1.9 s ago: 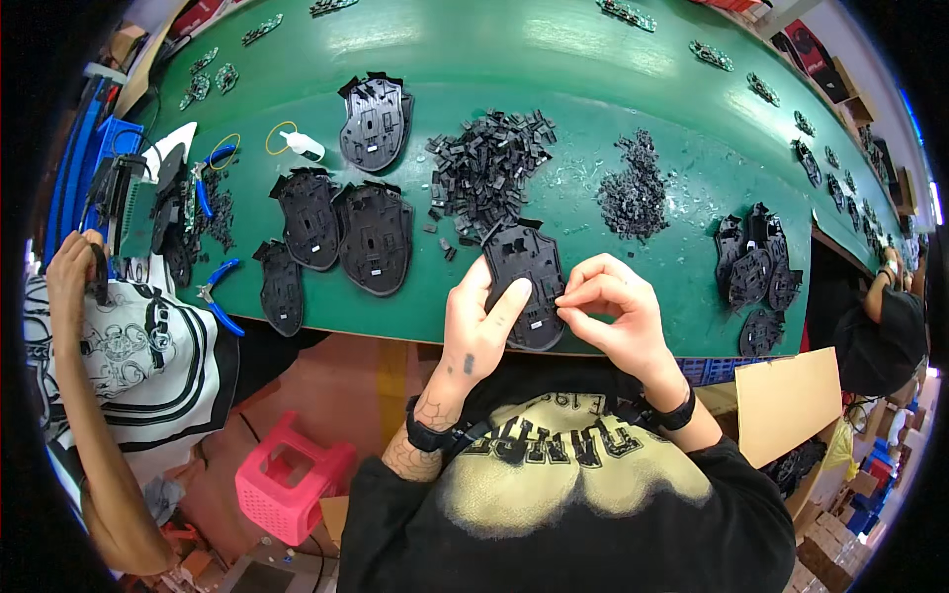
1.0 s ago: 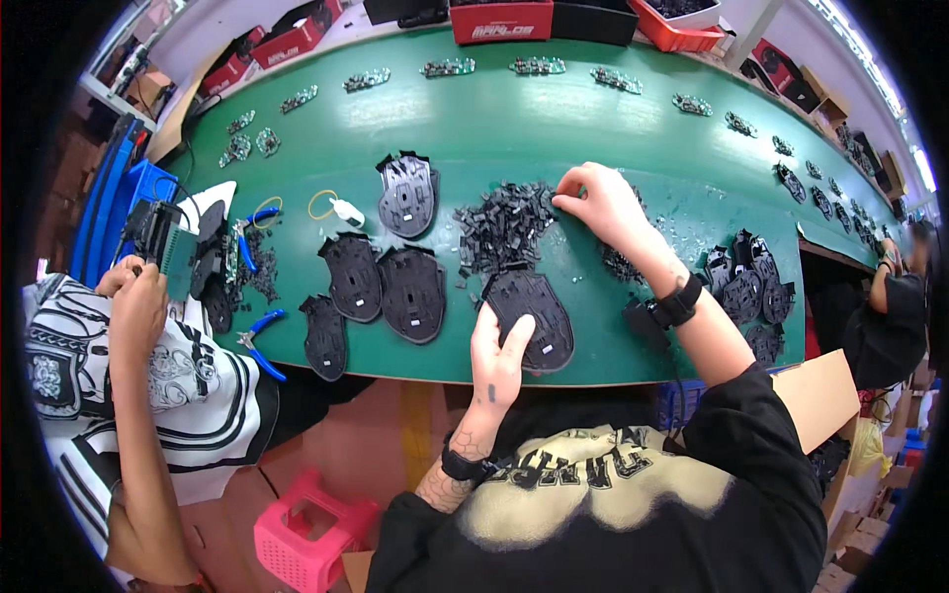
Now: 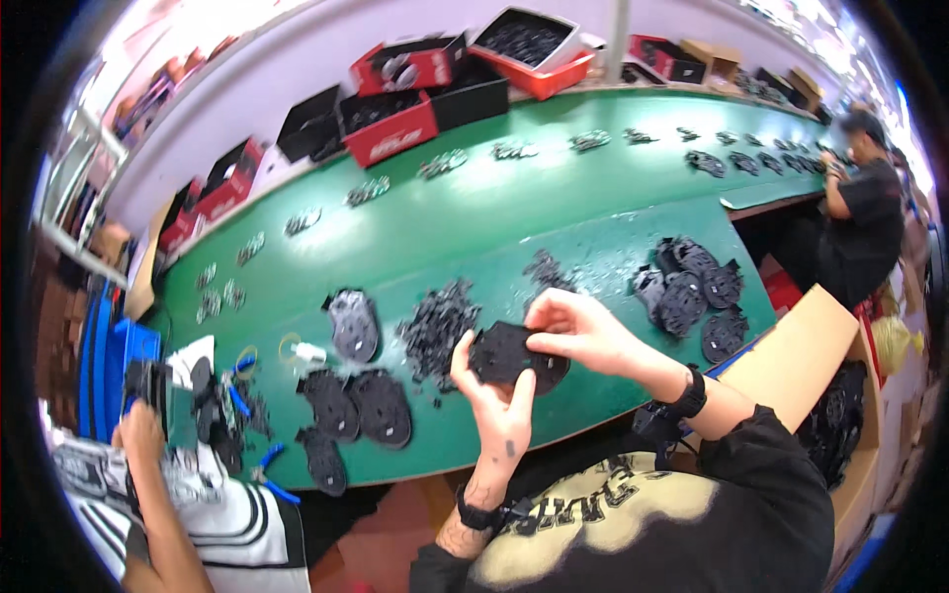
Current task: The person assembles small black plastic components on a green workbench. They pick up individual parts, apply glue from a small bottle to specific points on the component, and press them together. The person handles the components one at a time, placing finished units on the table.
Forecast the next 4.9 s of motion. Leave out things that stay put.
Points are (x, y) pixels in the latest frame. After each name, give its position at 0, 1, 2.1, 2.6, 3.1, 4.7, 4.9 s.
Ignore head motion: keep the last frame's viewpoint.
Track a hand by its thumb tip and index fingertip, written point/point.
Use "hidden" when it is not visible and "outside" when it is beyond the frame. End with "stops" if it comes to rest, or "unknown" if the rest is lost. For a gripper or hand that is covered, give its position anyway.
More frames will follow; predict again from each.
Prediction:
black plastic mouse base: (519, 357) (668, 174) (691, 166) stops
black plastic mouse base: (679, 302) (679, 302) (575, 359) (500, 390) (495, 390) (484, 385) (484, 389)
left hand: (528, 372)/(466, 333) (496, 402)/(493, 386) (580, 393)/(556, 353) (499, 404)/(484, 371) (492, 402)/(479, 369) (482, 395)/(469, 366) (480, 398)/(470, 370)
right hand: (534, 345)/(529, 327) (672, 165)/(673, 162) (561, 350)/(564, 318) (566, 340)/(570, 333) (568, 347)/(566, 339) (499, 314)/(501, 306) (494, 306)/(496, 299)

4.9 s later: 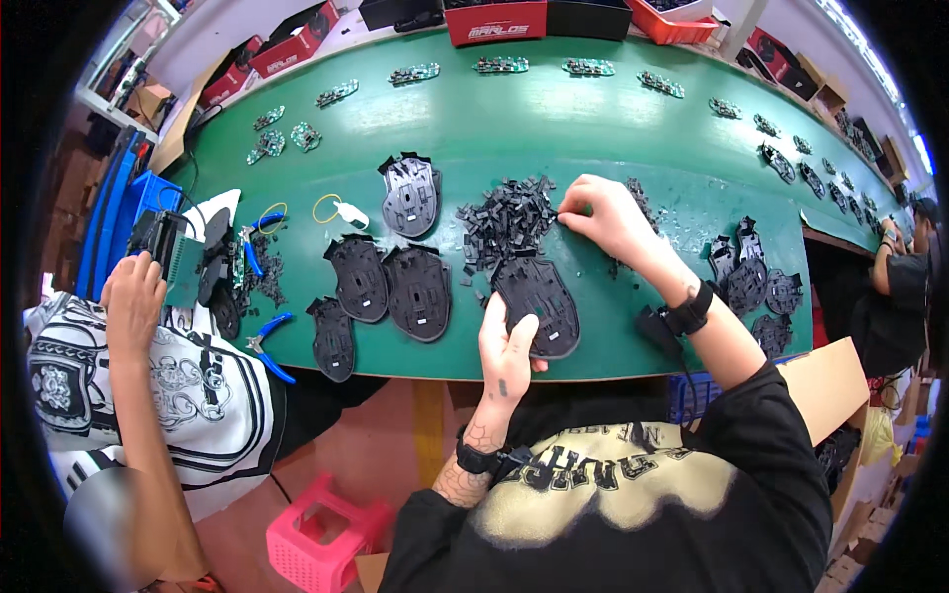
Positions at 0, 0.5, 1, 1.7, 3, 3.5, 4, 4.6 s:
black plastic mouse base: (537, 305) (553, 302) (590, 282) (672, 210) (777, 159) stops
black plastic mouse base: (783, 292) (783, 292) (783, 292) (783, 292) (783, 292) (783, 292) (790, 290) (563, 333)
small black plastic piece: (556, 216) (602, 270) hidden hidden hidden hidden hidden hidden
left hand: (531, 314)/(526, 281) (551, 313)/(543, 275) (604, 299)/(559, 255) (701, 252)/(665, 192) unknown
right hand: (566, 221)/(569, 215) (610, 280)/(606, 267) (621, 277)/(628, 260) (707, 196)/(686, 188) (769, 122)/(765, 118) (799, 256)/(796, 246) (812, 274)/(819, 264) (667, 269)/(671, 256)

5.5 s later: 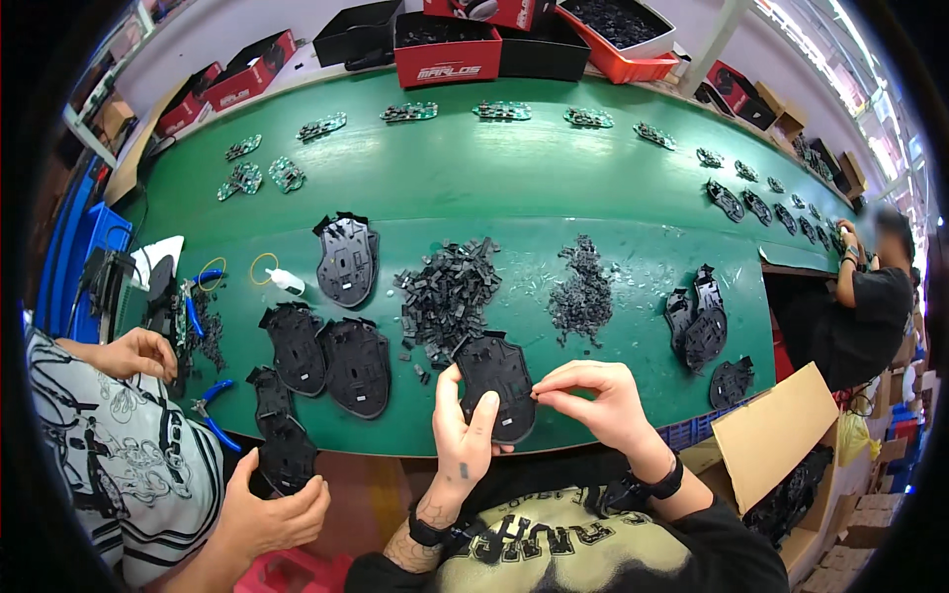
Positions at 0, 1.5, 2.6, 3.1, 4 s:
black plastic mouse base: (497, 385) (487, 380) (490, 370) (543, 336) (678, 179)
small black plastic piece: hidden (499, 245) (512, 356) hidden hidden
left hand: (492, 391)/(475, 363) (482, 387)/(463, 357) (502, 381)/(453, 345) (532, 382)/(481, 327) (484, 405)/(479, 381)
right hand: (547, 399)/(542, 390) (511, 259)/(501, 245) (526, 361)/(522, 346) (560, 313)/(546, 302) (691, 167)/(692, 166)

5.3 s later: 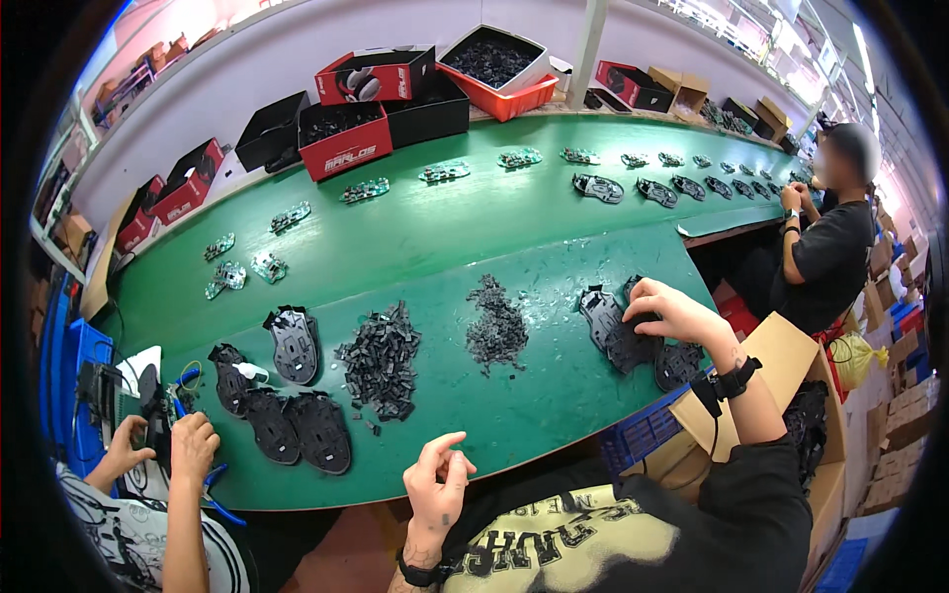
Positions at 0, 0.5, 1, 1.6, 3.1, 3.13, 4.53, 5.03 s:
black plastic mouse base: (633, 339) (481, 431) (436, 432) (429, 438) (418, 434) (418, 434) (565, 199) (579, 192)
tiny black plastic insert: hidden hidden (524, 367) (481, 447) hidden hidden hidden hidden
left hand: (456, 454)/(457, 435) (488, 443)/(479, 412) (439, 432)/(435, 419) (438, 432)/(429, 410) (431, 430)/(415, 408) (432, 431)/(415, 408) unknown
right hand: (642, 332)/(636, 320) (515, 414)/(520, 402) (533, 372)/(534, 363) (495, 450)/(484, 442) (435, 342)/(440, 336) (436, 343)/(441, 338) (568, 190)/(569, 186) (687, 328)/(693, 300)

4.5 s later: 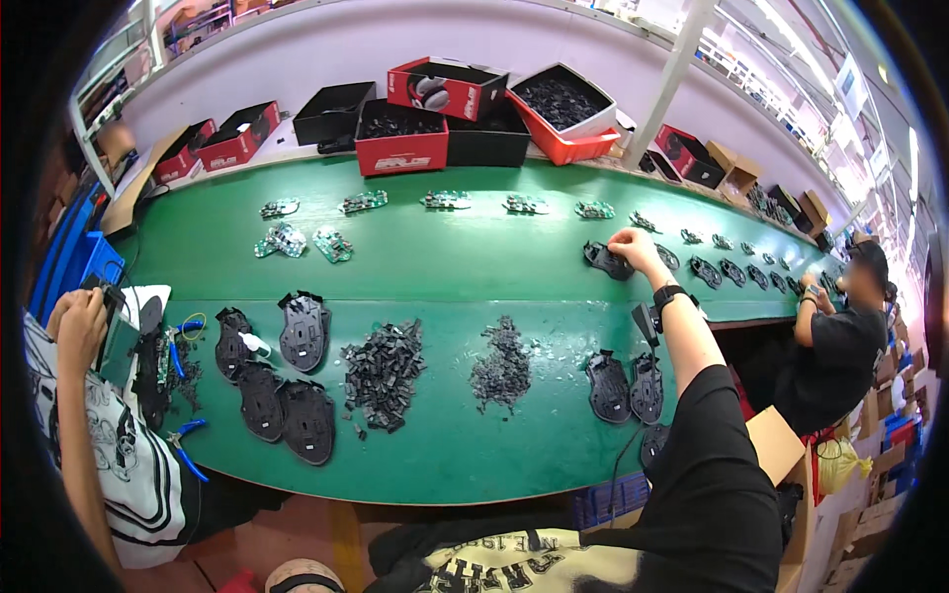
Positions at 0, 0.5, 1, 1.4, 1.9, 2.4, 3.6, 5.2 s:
black plastic mouse base: (607, 259) (626, 263) (626, 263) (632, 259) (624, 262) (621, 258) (631, 272) (631, 272)
black plastic mouse base: (654, 446) (654, 446) (608, 452) (424, 457) (423, 468) (422, 470) (422, 441) (380, 464)
tiny black plastic insert: hidden hidden hidden hidden hidden hidden (510, 325) (459, 464)
right hand: (610, 248)/(611, 243) (688, 410)/(701, 384) (629, 432)/(636, 410) (635, 252)/(639, 251) (631, 261)/(631, 259) (644, 271)/(625, 255) (514, 327)/(518, 323) (470, 463)/(465, 450)

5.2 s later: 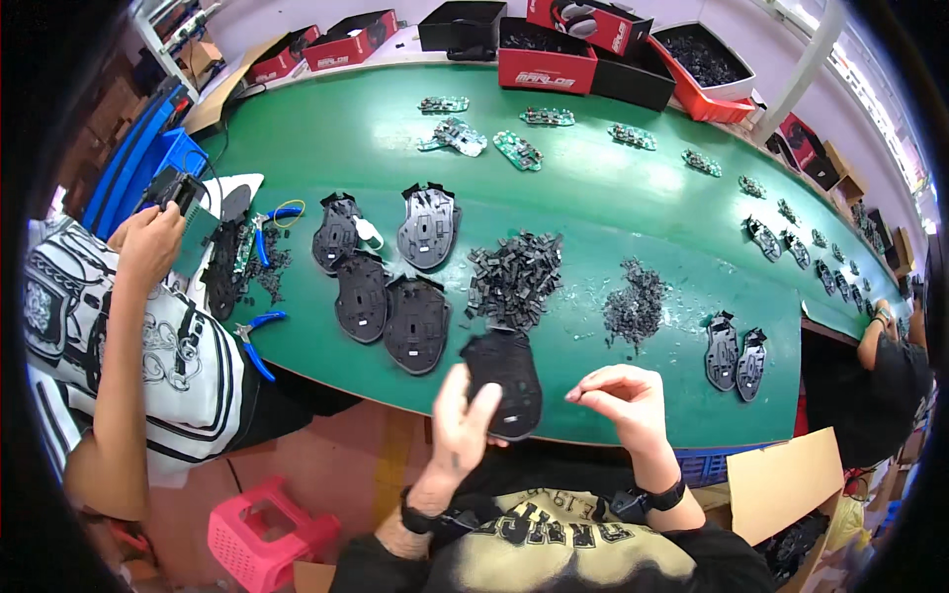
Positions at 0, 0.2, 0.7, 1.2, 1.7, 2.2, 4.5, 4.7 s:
black plastic mouse base: (503, 384) (514, 383) (518, 385) (515, 390) (504, 377) (521, 367) (745, 228) (745, 228)
tiny black plastic insert: (575, 397) (544, 404) (543, 404) hidden hidden hidden hidden hidden
small black plastic piece: hidden hidden hidden hidden (551, 284) (582, 327) hidden hidden
left hand: (483, 380)/(485, 358) (508, 381)/(505, 359) (511, 381)/(509, 360) (511, 384)/(508, 366) (498, 374)/(494, 351) (531, 374)/(516, 340) unknown
right hand: (587, 397)/(586, 382) (553, 413)/(551, 401) (552, 411)/(549, 399) (543, 411)/(548, 397) (558, 292)/(562, 284) (583, 338)/(583, 327) (761, 235)/(759, 233) (743, 335)/(753, 304)

